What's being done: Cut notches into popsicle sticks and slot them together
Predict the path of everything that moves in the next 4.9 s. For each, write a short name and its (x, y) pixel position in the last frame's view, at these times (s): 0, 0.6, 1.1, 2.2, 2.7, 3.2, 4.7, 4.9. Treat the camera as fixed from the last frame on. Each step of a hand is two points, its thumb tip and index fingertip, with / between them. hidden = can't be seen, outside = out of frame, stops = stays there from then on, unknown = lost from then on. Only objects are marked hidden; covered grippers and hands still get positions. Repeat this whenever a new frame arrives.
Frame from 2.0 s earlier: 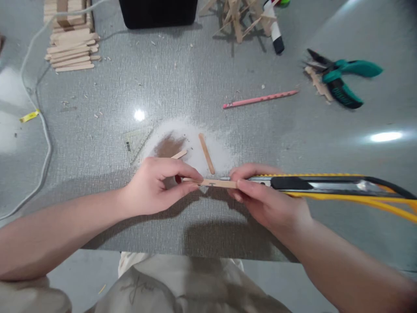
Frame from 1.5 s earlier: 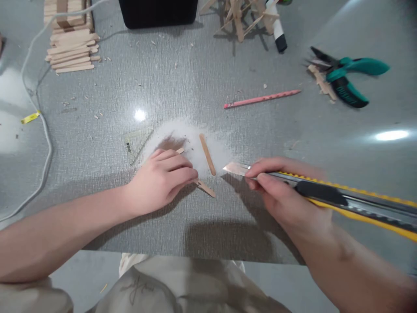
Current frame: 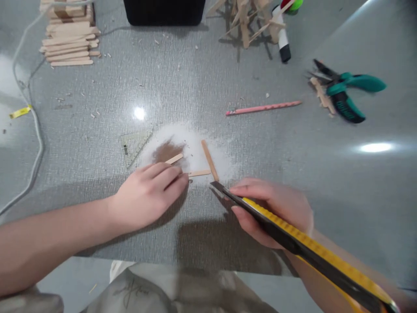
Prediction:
yellow and black utility knife: (296, 242) (255, 209) (248, 208) (238, 212) (237, 216) (248, 216) (245, 215) (244, 216)
left hand: (179, 186)/(185, 182) (180, 177)/(180, 182) (181, 179)/(182, 184) (181, 185)/(178, 188) (181, 187)/(183, 185) stops
right hand: (236, 205)/(229, 196) (208, 190)/(198, 183) (211, 190)/(199, 185) (207, 193)/(198, 198) (210, 195)/(197, 198) (203, 193)/(212, 207) (208, 196)/(200, 201) (207, 195)/(200, 200)

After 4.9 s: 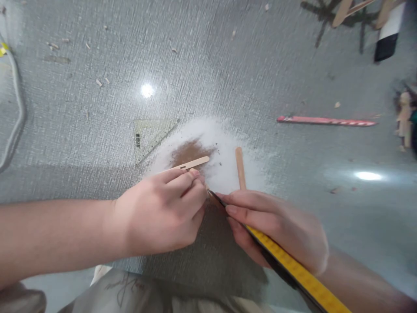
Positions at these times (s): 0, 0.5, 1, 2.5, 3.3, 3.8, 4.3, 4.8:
yellow and black utility knife: (283, 261) (278, 262) (284, 261) hidden (279, 266) (331, 265) (322, 263) (314, 264)
pale popsicle stick with slots: (184, 166) (184, 166) (184, 166) (184, 166) (171, 154) (168, 150) (168, 150) hidden
left hand: (202, 203)/(200, 198) (201, 203)/(200, 197) (201, 201)/(199, 195) (200, 200)/(198, 195) (196, 193)/(198, 192) (212, 198)/(214, 188) (206, 197)/(211, 197) (200, 194)/(224, 178)
right hand: (230, 215)/(218, 219) (233, 219)/(220, 221) (237, 221)/(224, 219) unknown

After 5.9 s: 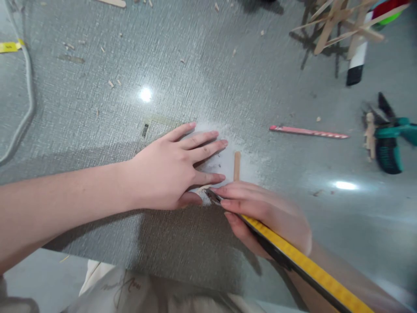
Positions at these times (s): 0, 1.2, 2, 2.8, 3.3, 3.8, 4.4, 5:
yellow and black utility knife: (290, 255) (261, 259) (270, 257) (268, 256) (264, 262) (266, 255) (264, 256) (268, 255)
right hand: (230, 207)/(220, 210) (223, 213)/(213, 217) (226, 212)/(215, 215) (225, 209)/(215, 212) (223, 218)/(212, 219) (226, 214)/(218, 213) (225, 210)/(214, 211) (224, 211)/(214, 210)

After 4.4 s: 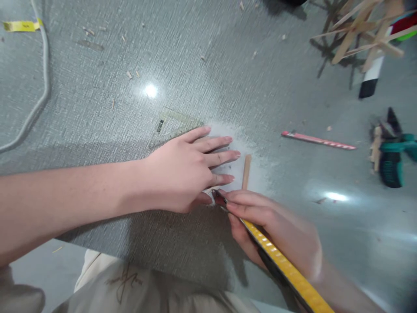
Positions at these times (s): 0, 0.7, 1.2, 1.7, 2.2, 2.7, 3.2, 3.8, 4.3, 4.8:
yellow and black utility knife: (275, 256) (279, 255) (278, 254) (276, 260) (294, 258) (314, 256) (326, 261) (329, 280) (284, 254) (278, 251)
pale popsicle stick with pencil marks: (212, 190) (212, 190) (212, 190) (212, 190) (213, 190) (216, 188) (220, 185) stops
left hand: (206, 198)/(228, 182) (209, 197)/(230, 182) (210, 196)/(229, 182) (211, 193)/(227, 182) (211, 194)/(227, 182) (221, 191)/(228, 171) (215, 176)/(215, 175) (215, 196)/(213, 193) (217, 201)/(204, 210) (217, 202)/(200, 212)
right hand: (234, 210)/(225, 209) (232, 211)/(225, 209) (233, 211)/(223, 209) (231, 212)/(226, 216) (237, 211)/(230, 210) (249, 212)/(251, 204) (254, 210)/(261, 197) (261, 215)/(262, 202) (240, 213)/(242, 196) (240, 213)/(240, 193)

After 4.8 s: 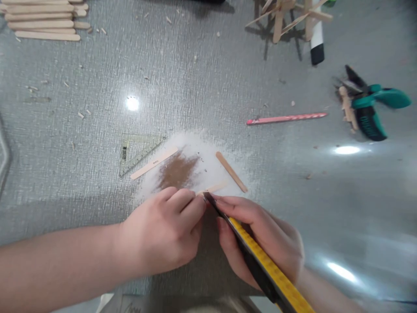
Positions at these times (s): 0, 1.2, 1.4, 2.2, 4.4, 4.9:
yellow and black utility knife: (261, 258) (296, 269) (293, 269) (271, 270) (285, 289) (281, 289)
pale popsicle stick with pencil marks: (201, 194) (203, 197) (200, 199) (198, 202) (201, 205) (207, 210)
left hand: (199, 215)/(188, 228) (189, 193)/(193, 198) (183, 188)/(189, 199) (187, 187)/(187, 202) (185, 185)/(184, 198) (188, 187)/(187, 201)
right hand: (225, 220)/(213, 205) (237, 224)/(231, 216) (231, 222)/(220, 220) (220, 220)/(210, 219) (223, 224)/(213, 229) (220, 223)/(212, 227)

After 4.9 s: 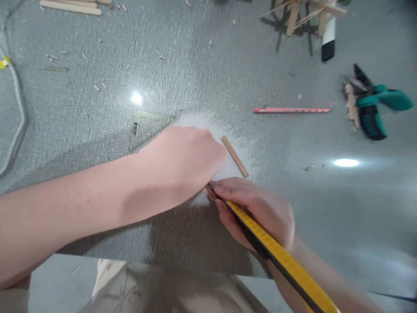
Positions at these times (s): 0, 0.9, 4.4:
yellow and black utility knife: (274, 250) (254, 256) (294, 233)

